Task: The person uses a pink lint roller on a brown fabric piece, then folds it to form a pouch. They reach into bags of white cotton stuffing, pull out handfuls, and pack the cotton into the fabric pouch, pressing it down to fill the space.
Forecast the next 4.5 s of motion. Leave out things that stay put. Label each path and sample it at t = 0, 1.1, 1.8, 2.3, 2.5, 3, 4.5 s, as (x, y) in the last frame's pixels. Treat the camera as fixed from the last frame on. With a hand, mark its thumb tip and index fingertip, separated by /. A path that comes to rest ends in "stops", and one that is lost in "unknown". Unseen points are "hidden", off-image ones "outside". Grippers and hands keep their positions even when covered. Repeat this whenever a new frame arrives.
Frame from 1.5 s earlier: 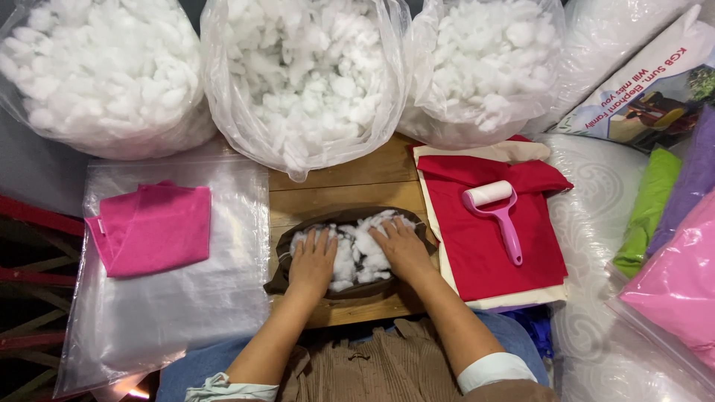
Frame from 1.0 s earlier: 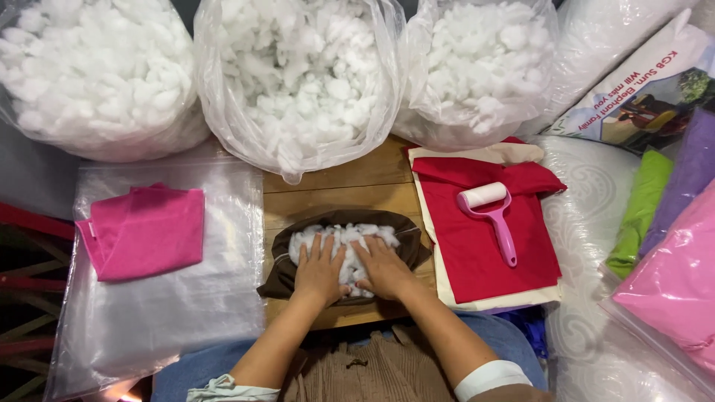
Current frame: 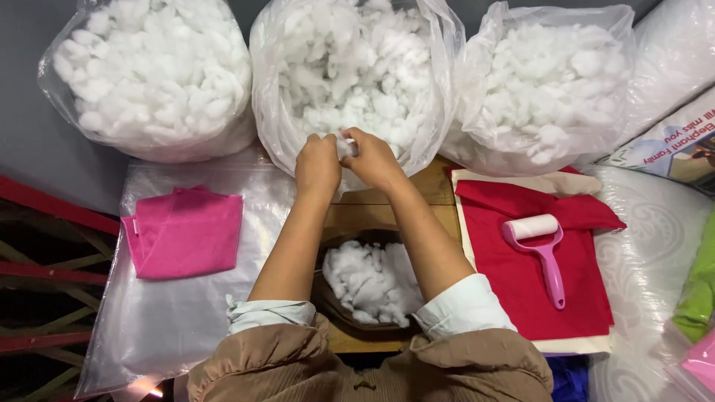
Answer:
brown fabric pouch: (366, 281) (380, 285) (384, 288) (384, 288) (384, 288) (384, 287) (381, 281)
handful of white cotton stuffing: (344, 146) (379, 261) (388, 262) (388, 262) (398, 258) (380, 271) hidden
left hand: (329, 162)/(332, 147) (372, 278)/(366, 247) (364, 264)/(367, 253) (367, 256)/(362, 263) (349, 251)/(341, 252) (362, 289)/(361, 282) (373, 288)/(379, 267)
right hand: (342, 163)/(340, 138) (389, 277)/(382, 239) (423, 272)/(426, 266) (406, 273)/(405, 260) (432, 259)/(431, 245) (408, 282)/(389, 251) (427, 296)/(409, 278)

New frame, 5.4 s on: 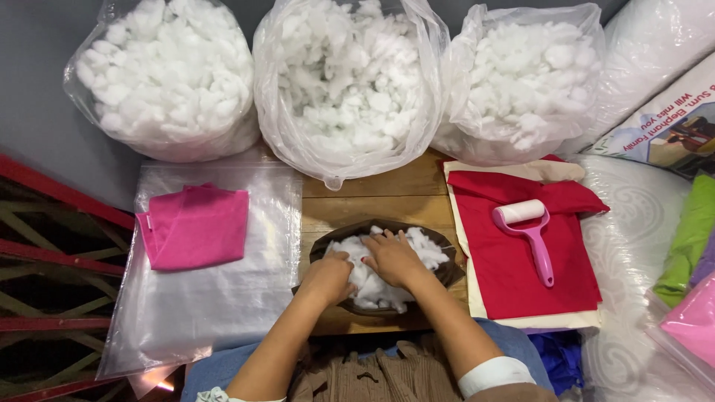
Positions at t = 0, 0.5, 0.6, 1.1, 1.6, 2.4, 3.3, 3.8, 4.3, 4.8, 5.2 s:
handful of white cotton stuffing: hidden hidden hidden hidden hidden (391, 119) (391, 237) (377, 246) hidden hidden hidden
left hand: (352, 286)/(351, 270) (369, 285)/(358, 255) (379, 269)/(365, 243) (401, 278)/(387, 244) (377, 218)/(370, 180) (374, 123)/(373, 127) (393, 276)/(383, 234) (352, 258)/(364, 242) (359, 276)/(371, 273) (364, 292)/(367, 263) (362, 254)/(358, 223)
right hand: (363, 257)/(365, 243) (377, 284)/(370, 248) (407, 257)/(399, 238) (402, 283)/(407, 242) (394, 215)/(394, 190) (412, 126)/(396, 117) (395, 262)/(385, 242) (395, 251)/(373, 229) (415, 281)/(406, 269) (387, 287)/(382, 283) (403, 264)/(392, 235)

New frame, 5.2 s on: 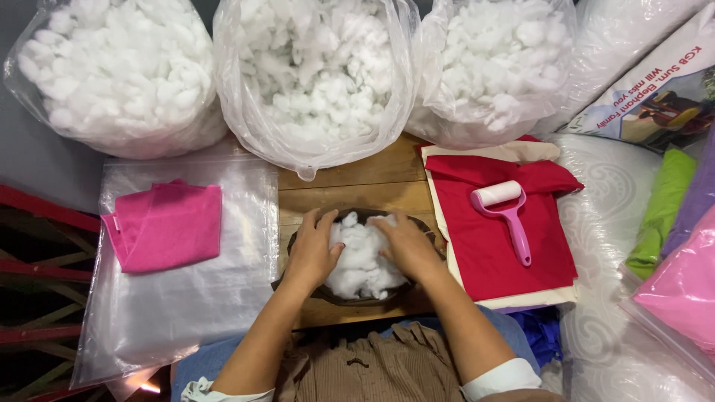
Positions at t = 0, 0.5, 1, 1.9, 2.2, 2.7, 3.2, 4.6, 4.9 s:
left hand: (339, 244)/(334, 213) (360, 254)/(343, 230) (354, 283)/(348, 244) (354, 269)/(348, 242) (352, 266)/(337, 230) (366, 292)/(353, 232) (380, 263)/(370, 228) (347, 162)/(337, 127) (328, 128)/(326, 91)
right hand: (382, 252)/(371, 223) (369, 242)/(355, 217) (386, 276)/(363, 247) (367, 273)/(358, 241) (384, 269)/(371, 233) (382, 273)/(372, 228) (398, 280)/(404, 258) (365, 159)/(360, 131) (339, 131)/(337, 80)

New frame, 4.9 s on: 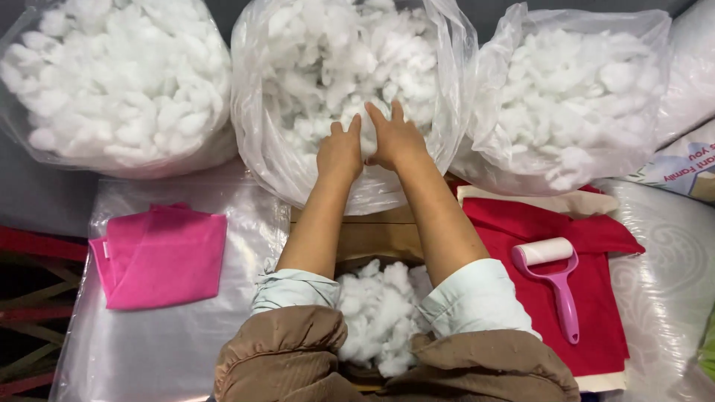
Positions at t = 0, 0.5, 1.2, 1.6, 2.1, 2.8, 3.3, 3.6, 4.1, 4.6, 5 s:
brown fabric pouch: (380, 322) (380, 322) (382, 338) (377, 321) (379, 323) (381, 329) (377, 325) (379, 328) (375, 309) (377, 313) (374, 307)
handful of white cotton stuffing: (366, 134) (395, 118) (374, 330) (383, 316) hidden hidden hidden hidden hidden hidden hidden
left hand: (354, 159)/(356, 117) (370, 138)/(377, 124) (357, 340)/(352, 324) (379, 338)/(377, 319) (382, 365)/(381, 312) (361, 326)/(361, 280) (382, 369)/(375, 287) (371, 367)/(368, 286) (351, 327)/(371, 287) (394, 381)/(389, 295) (370, 349)/(384, 289)
right hand: (367, 165)/(370, 106) (398, 128)/(399, 109) (404, 368)/(381, 316) (389, 329)/(385, 318) (394, 333)/(384, 299) (379, 378)/(378, 362) (391, 321)/(388, 284) (399, 346)/(398, 293) (396, 344)/(382, 301) (421, 337)/(417, 306) (424, 322)/(420, 320)

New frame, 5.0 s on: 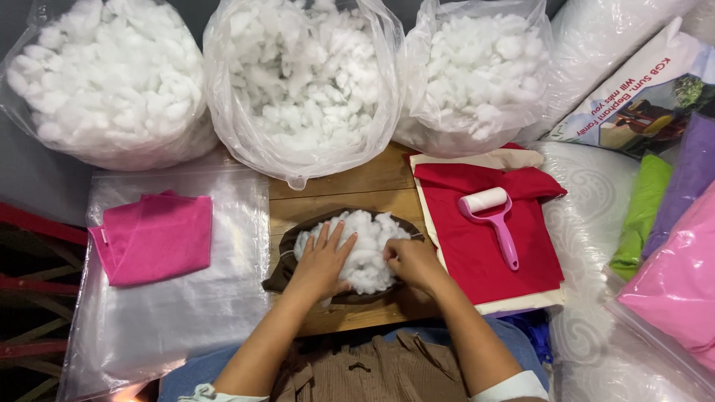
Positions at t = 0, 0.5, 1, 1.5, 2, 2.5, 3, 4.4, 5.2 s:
brown fabric pouch: (349, 258) (346, 263) (346, 258) (351, 264) (354, 242) (364, 241) (352, 262) (358, 259) (368, 253)
left hand: (346, 288)/(353, 238) (333, 290)/(343, 240) (341, 303)/(342, 243) (292, 259)/(282, 259) (282, 224)/(290, 236) (293, 242)/(302, 239) (294, 261)/(298, 263) (308, 246)/(312, 239) (328, 231)/(317, 228)
right hand: (390, 261)/(386, 261) (350, 295)/(341, 252) (357, 295)/(350, 242) (407, 244)/(416, 240) (425, 212)/(416, 209) (432, 232)/(427, 206) (409, 235)/(403, 227) (406, 241)/(401, 214) (400, 224)/(397, 189)

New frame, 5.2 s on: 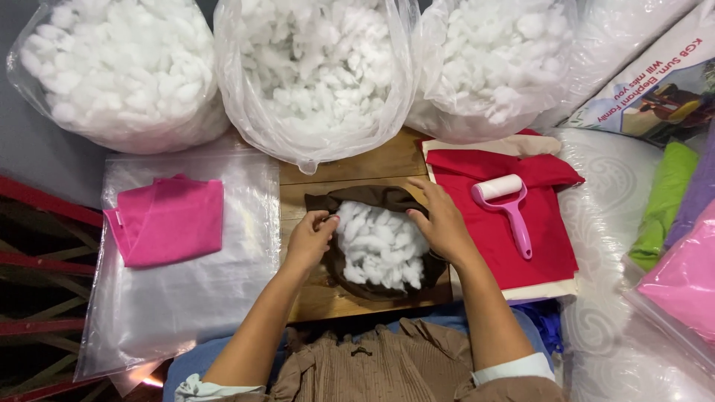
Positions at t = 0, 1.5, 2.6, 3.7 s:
brown fabric pouch: (378, 242) (383, 231) (366, 259) (367, 248)
left hand: (337, 219)/(326, 217) (292, 215)/(299, 211) (309, 304)/(311, 280) (382, 204)/(376, 182)
right hand: (411, 213)/(408, 177) (464, 218)/(453, 201) (423, 284)/(429, 259) (394, 203)/(401, 185)

